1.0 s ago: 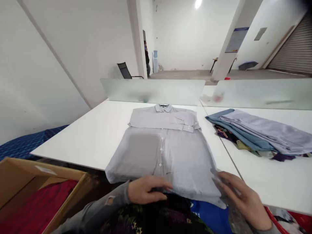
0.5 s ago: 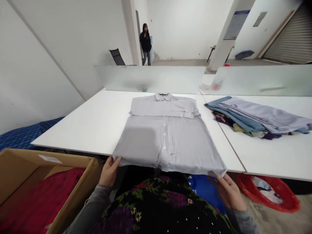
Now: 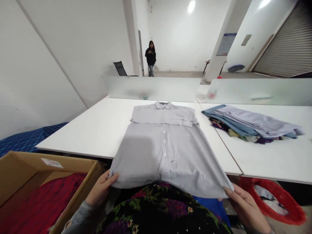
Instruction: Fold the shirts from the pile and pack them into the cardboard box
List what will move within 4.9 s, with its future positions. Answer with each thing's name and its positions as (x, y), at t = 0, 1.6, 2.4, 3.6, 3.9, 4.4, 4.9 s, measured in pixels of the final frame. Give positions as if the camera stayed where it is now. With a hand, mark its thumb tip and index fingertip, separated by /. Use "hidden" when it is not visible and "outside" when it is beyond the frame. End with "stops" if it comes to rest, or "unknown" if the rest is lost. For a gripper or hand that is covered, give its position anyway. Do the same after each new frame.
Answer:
plain light grey button-up shirt: (165, 143) (165, 118) (162, 136) (158, 138) (158, 139) (162, 133) (139, 137)
left hand: (119, 173)/(121, 166) (132, 122)/(132, 124) (128, 124)/(127, 126) (127, 141)/(123, 134) (136, 146)/(135, 137) (165, 144)/(165, 135) (151, 167)/(149, 155)
right hand: (224, 188)/(220, 189) (185, 131)/(180, 130) (195, 124)/(197, 127) (198, 139)/(203, 135) (202, 145)/(208, 140) (184, 123)/(184, 120) (131, 127)/(131, 122)

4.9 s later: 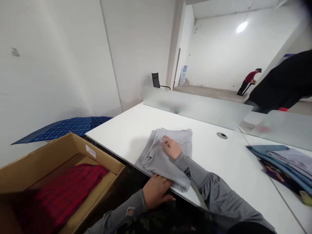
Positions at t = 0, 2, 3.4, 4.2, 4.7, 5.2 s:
plain light grey button-up shirt: (167, 158) (166, 168) hidden hidden hidden hidden
lavender striped button-up shirt: (297, 161) (297, 161) (297, 161) (297, 161) outside outside
left hand: (176, 202)/(175, 183) (141, 159)/(141, 157) unknown
right hand: (161, 144)/(161, 138) (191, 149)/(193, 148) unknown

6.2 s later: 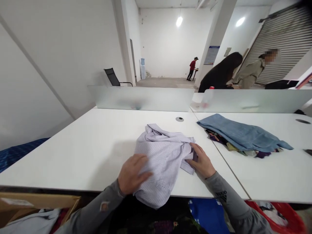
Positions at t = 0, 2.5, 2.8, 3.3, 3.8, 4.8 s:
lavender striped button-up shirt: (162, 162) (155, 137) (162, 156) (161, 157) (162, 157) (160, 162)
left hand: (150, 174)/(149, 160) (106, 57)/(103, 56) (136, 110)/(131, 107) unknown
right hand: (187, 157)/(189, 144) (228, 89)/(226, 93) (197, 121)/(197, 117) (186, 156)/(180, 151) (190, 153)/(185, 148) (202, 178)/(202, 172)

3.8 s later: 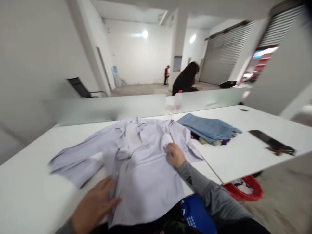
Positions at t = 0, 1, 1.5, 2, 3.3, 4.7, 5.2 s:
lavender striped button-up shirt: (144, 166) (143, 173) (137, 164) (137, 174) (140, 168) (140, 156) (135, 154)
left hand: (116, 206)/(121, 182) (97, 210)/(112, 201) unknown
right hand: (169, 154)/(164, 150) (182, 176)/(181, 170) (194, 179)/(187, 175) (193, 173)/(191, 168) (153, 223)/(142, 217) (123, 131)/(126, 132) (126, 120)/(127, 121)

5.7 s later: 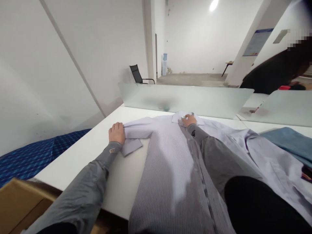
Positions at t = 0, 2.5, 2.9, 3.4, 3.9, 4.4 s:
lavender striped button-up shirt: (193, 169) (195, 174) (191, 172) (194, 176) (197, 181) (198, 182)
left hand: (123, 128)/(122, 123) (192, 136)/(193, 132) (183, 134)/(183, 133) (215, 197)/(206, 191) outside outside
right hand: (183, 119)/(183, 117) (219, 161)/(214, 152) (206, 158)/(203, 149) stops

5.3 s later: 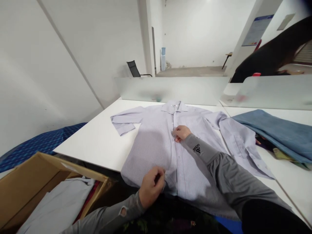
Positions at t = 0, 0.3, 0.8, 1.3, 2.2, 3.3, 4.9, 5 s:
lavender striped button-up shirt: (175, 148) (175, 148) (174, 149) (175, 148) (178, 150) (181, 152) (179, 148) (177, 147)
right hand: (171, 133)/(172, 134) (167, 138)/(169, 129) (168, 118)/(167, 113) (173, 114)/(174, 112) (201, 220)/(188, 207) (198, 212)/(199, 217) (205, 71)/(203, 77) (190, 82)/(189, 86)

